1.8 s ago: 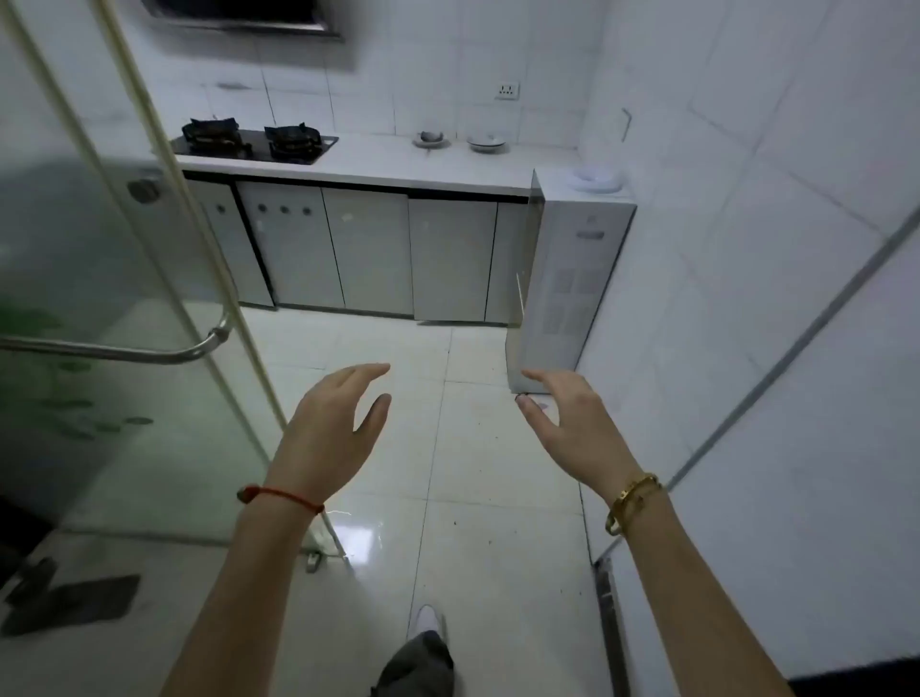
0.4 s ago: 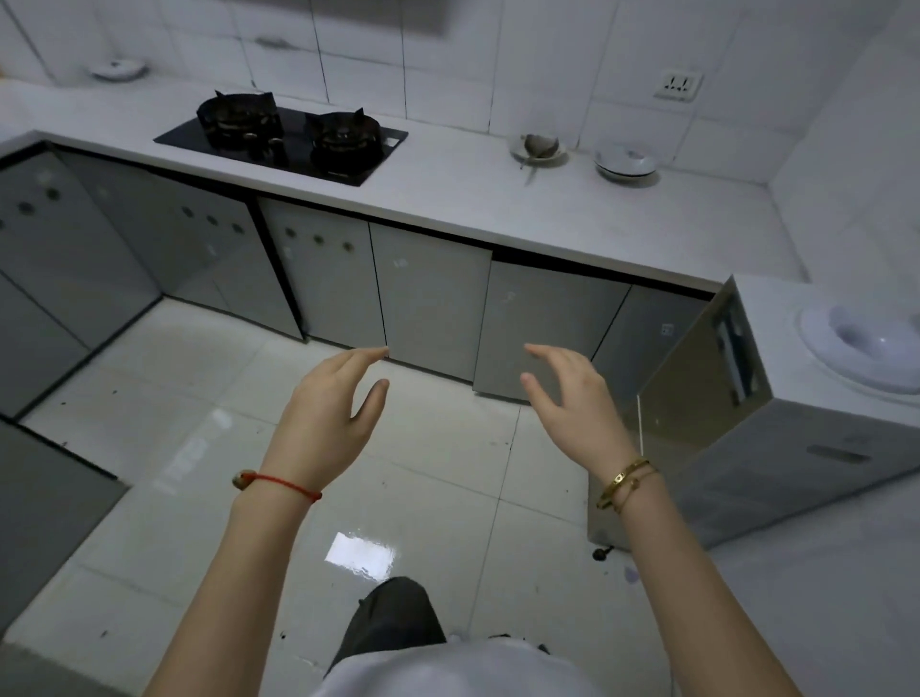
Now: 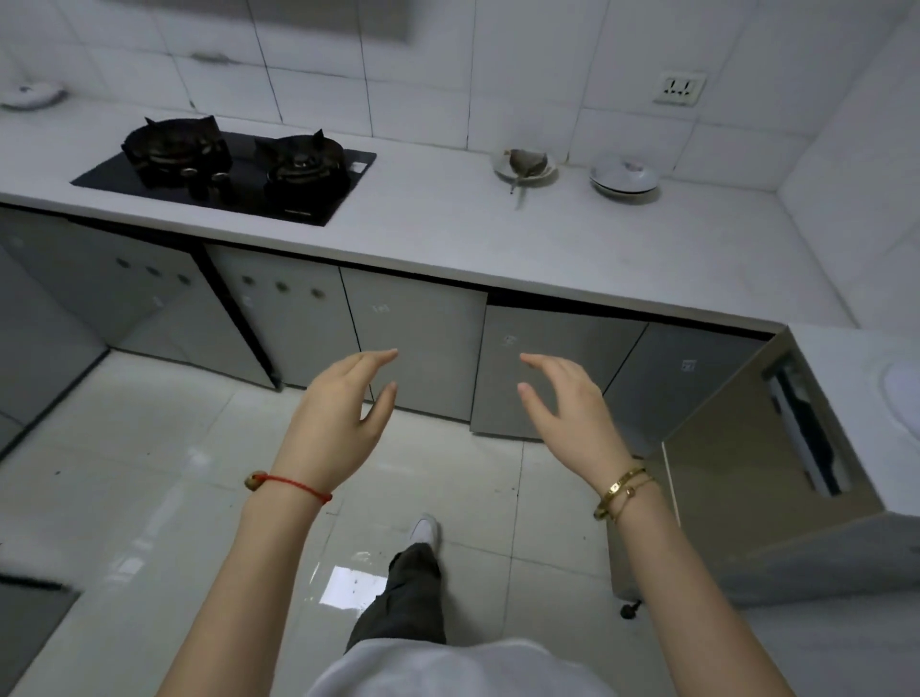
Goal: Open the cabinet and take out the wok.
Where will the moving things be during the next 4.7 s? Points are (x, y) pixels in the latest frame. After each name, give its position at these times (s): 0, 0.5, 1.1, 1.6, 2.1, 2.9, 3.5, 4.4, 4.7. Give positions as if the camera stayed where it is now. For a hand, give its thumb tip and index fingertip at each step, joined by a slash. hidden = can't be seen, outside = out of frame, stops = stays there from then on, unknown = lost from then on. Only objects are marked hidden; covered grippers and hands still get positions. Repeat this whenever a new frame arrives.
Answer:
grey cabinet door with black trim: (546, 371) (546, 371) (546, 371) (546, 371) (546, 371) (557, 357) (557, 386) (611, 425) (630, 429)
left hand: (393, 387)/(394, 355) (407, 255)/(414, 237) (436, 292)/(443, 278) (452, 356)/(457, 343) (464, 362)/(467, 346) (486, 353)/(481, 333) (491, 386)/(490, 387) (566, 472)/(573, 452) (611, 493)/(620, 455)
right hand: (521, 381)/(521, 354) (489, 268)/(495, 255) (502, 305)/(508, 293) (497, 360)/(503, 347) (497, 359)/(505, 346) (487, 313)/(503, 297) (495, 360)/(510, 344) (583, 435)/(598, 423) (637, 460)/(649, 446)

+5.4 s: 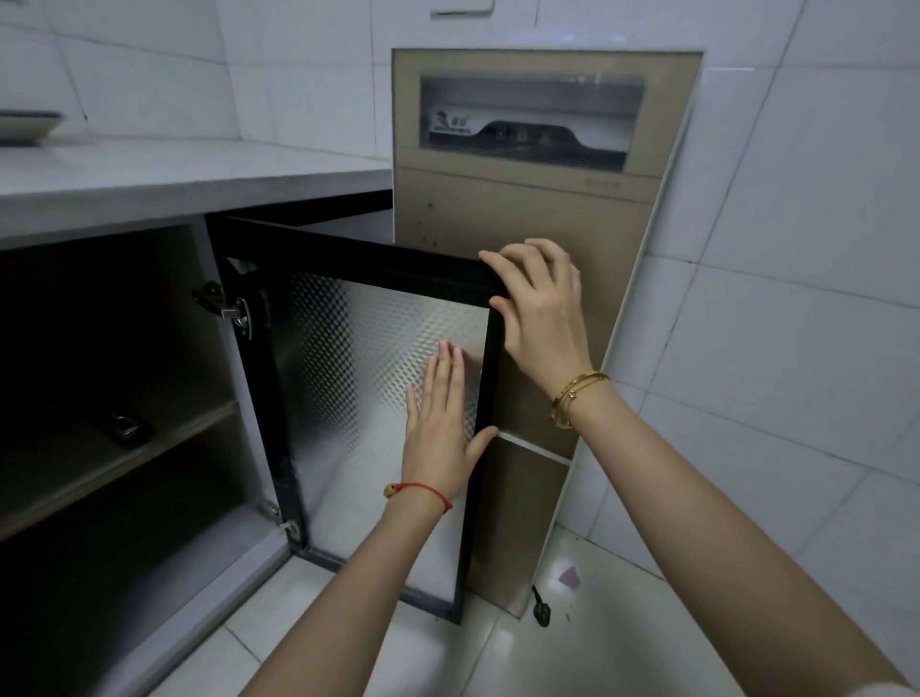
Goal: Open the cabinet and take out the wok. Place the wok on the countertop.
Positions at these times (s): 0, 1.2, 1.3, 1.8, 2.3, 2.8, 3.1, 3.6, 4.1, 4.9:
black wok: (36, 366) (36, 366) (36, 366) (36, 366) outside (5, 369) (8, 377) (47, 398) (77, 413) (54, 370)
left hand: (495, 421)/(453, 351) (271, 443)/(237, 389) (193, 455)/(154, 409) (24, 456)/outside (60, 394)/(69, 399) (58, 398)/(74, 399) (71, 419)/(90, 419) (102, 461)/(133, 464) (107, 497)/(141, 486) (100, 559)/(212, 537)
right hand: (503, 296)/(495, 254) (287, 364)/(265, 313) (223, 387)/(205, 342) (102, 393)/(107, 368) (77, 401)/(85, 408) (59, 405)/(70, 420) (63, 429)/(68, 443) (92, 472)/(89, 490) (95, 509)/(93, 540) unknown

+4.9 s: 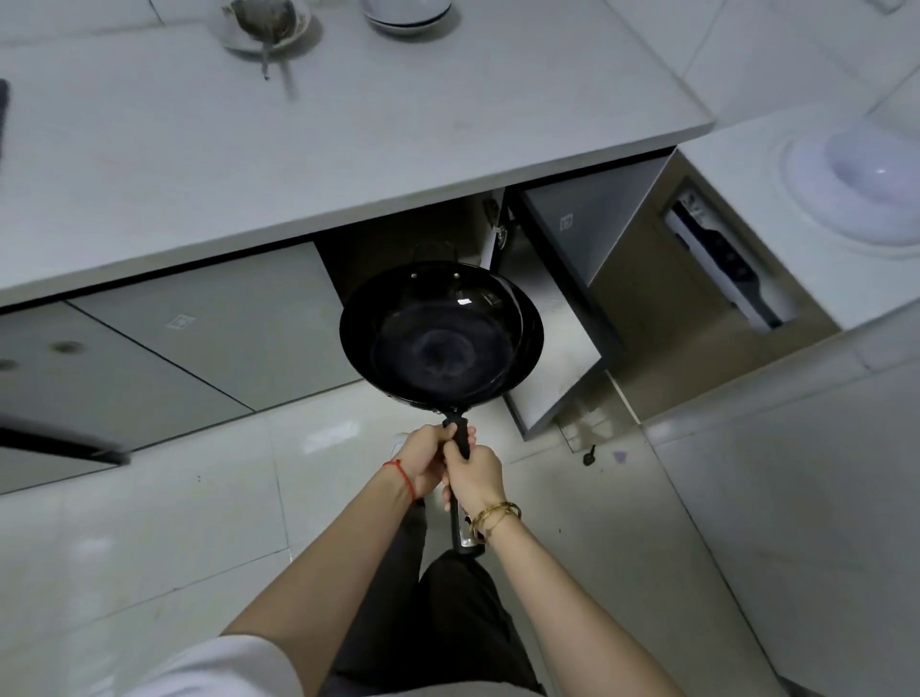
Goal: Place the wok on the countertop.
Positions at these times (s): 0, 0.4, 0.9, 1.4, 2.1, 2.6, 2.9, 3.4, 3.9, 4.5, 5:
black wok: (441, 335) (448, 348) (396, 326) (211, 345) outside outside outside outside outside outside outside
left hand: (456, 430)/(473, 436) (470, 480)/(491, 480) (432, 486)/(454, 476) (320, 501)/(339, 474) outside outside outside outside outside outside outside
right hand: (449, 443)/(445, 473) (464, 499)/(455, 545) (422, 513)/(414, 558) (311, 539)/(320, 574) outside outside outside outside outside outside outside

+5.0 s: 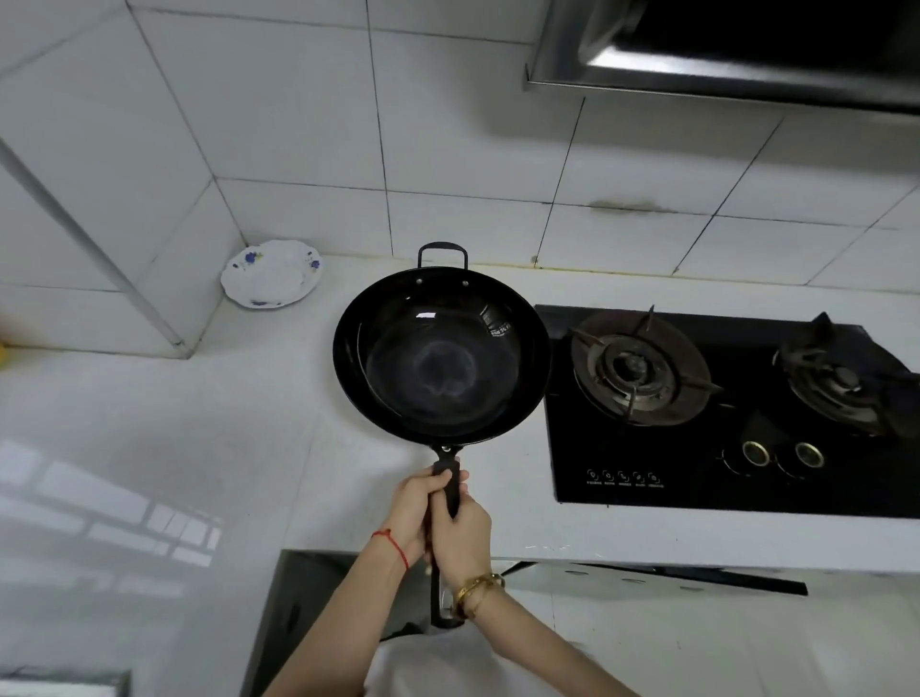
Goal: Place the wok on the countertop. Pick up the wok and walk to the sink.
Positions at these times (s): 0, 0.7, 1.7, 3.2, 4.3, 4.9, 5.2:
black wok: (443, 355) (440, 358) (440, 362) (440, 362) (438, 359) (353, 354) (275, 427)
left hand: (450, 476)/(463, 463) (448, 477)/(461, 464) (421, 462)/(417, 449) (416, 488)/(418, 477) (446, 486)/(455, 486) (412, 495)/(425, 493) (393, 559)/(403, 549)
right hand: (442, 486)/(431, 498) (439, 484)/(429, 497) (470, 480)/(479, 481) (461, 495)/(477, 475) (428, 501)/(423, 517) (402, 517)/(403, 534) (385, 582)/(387, 596)

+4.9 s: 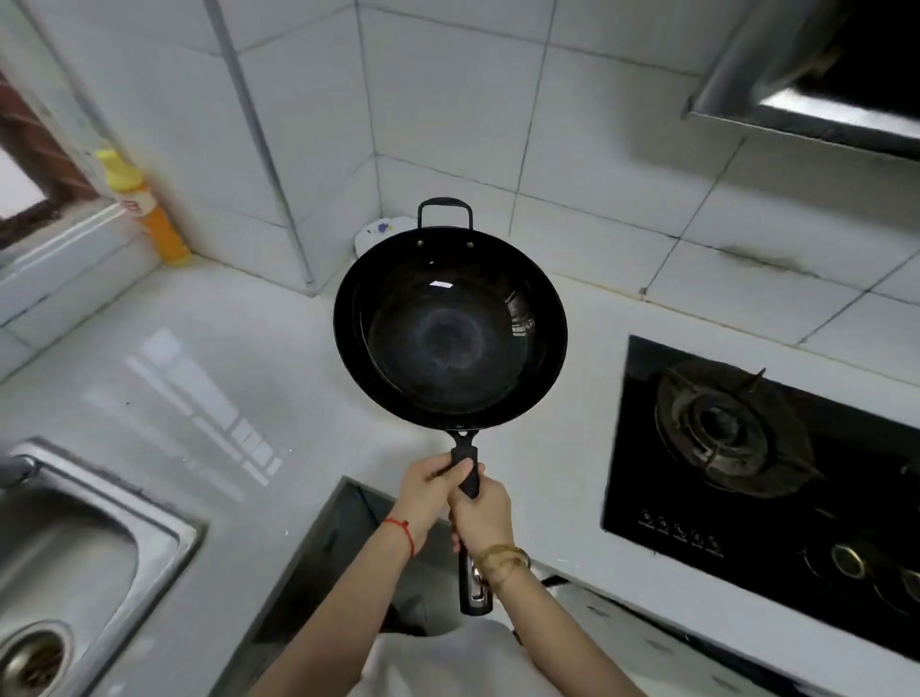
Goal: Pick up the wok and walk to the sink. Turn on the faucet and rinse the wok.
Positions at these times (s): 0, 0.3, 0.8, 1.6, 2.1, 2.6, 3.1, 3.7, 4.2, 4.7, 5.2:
black wok: (450, 328) (371, 368) (170, 527) outside outside outside outside outside outside stops
left hand: (470, 464)/(481, 467) (439, 511)/(449, 507) (323, 634)/(334, 621) outside outside outside outside outside outside outside outside
right hand: (455, 480)/(452, 495) (426, 529)/(424, 542) (315, 669)/(326, 696) outside outside outside outside outside outside outside outside

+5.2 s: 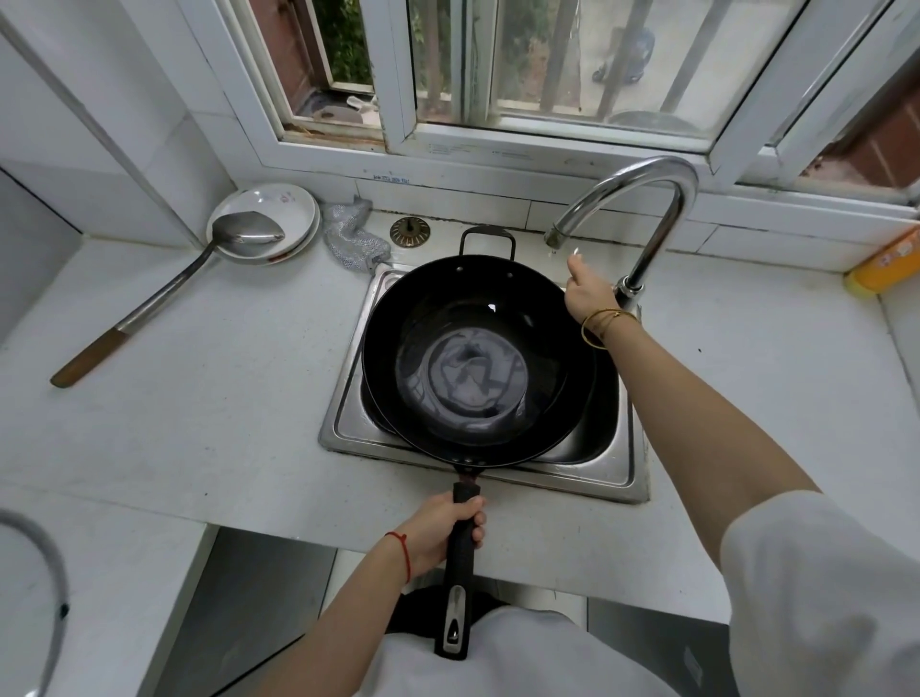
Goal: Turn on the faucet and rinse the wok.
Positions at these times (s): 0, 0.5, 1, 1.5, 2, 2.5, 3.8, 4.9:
black wok: (479, 361) (477, 362) (473, 364) (472, 367) (473, 374) (467, 345) (443, 342) (440, 312)
left hand: (483, 505)/(485, 506) (483, 505)/(486, 506) (484, 501)/(490, 509) (476, 500)/(489, 517) (490, 508)/(499, 515) (512, 515)/(518, 526) (479, 501)/(469, 514) (464, 466)/(475, 474)
right hand: (578, 284)/(570, 261) (587, 291)/(577, 276) (488, 507)/(490, 522) (444, 534)/(440, 541) (460, 524)/(458, 530) (479, 538)/(477, 538) (453, 533)/(459, 553) (426, 505)/(465, 529)

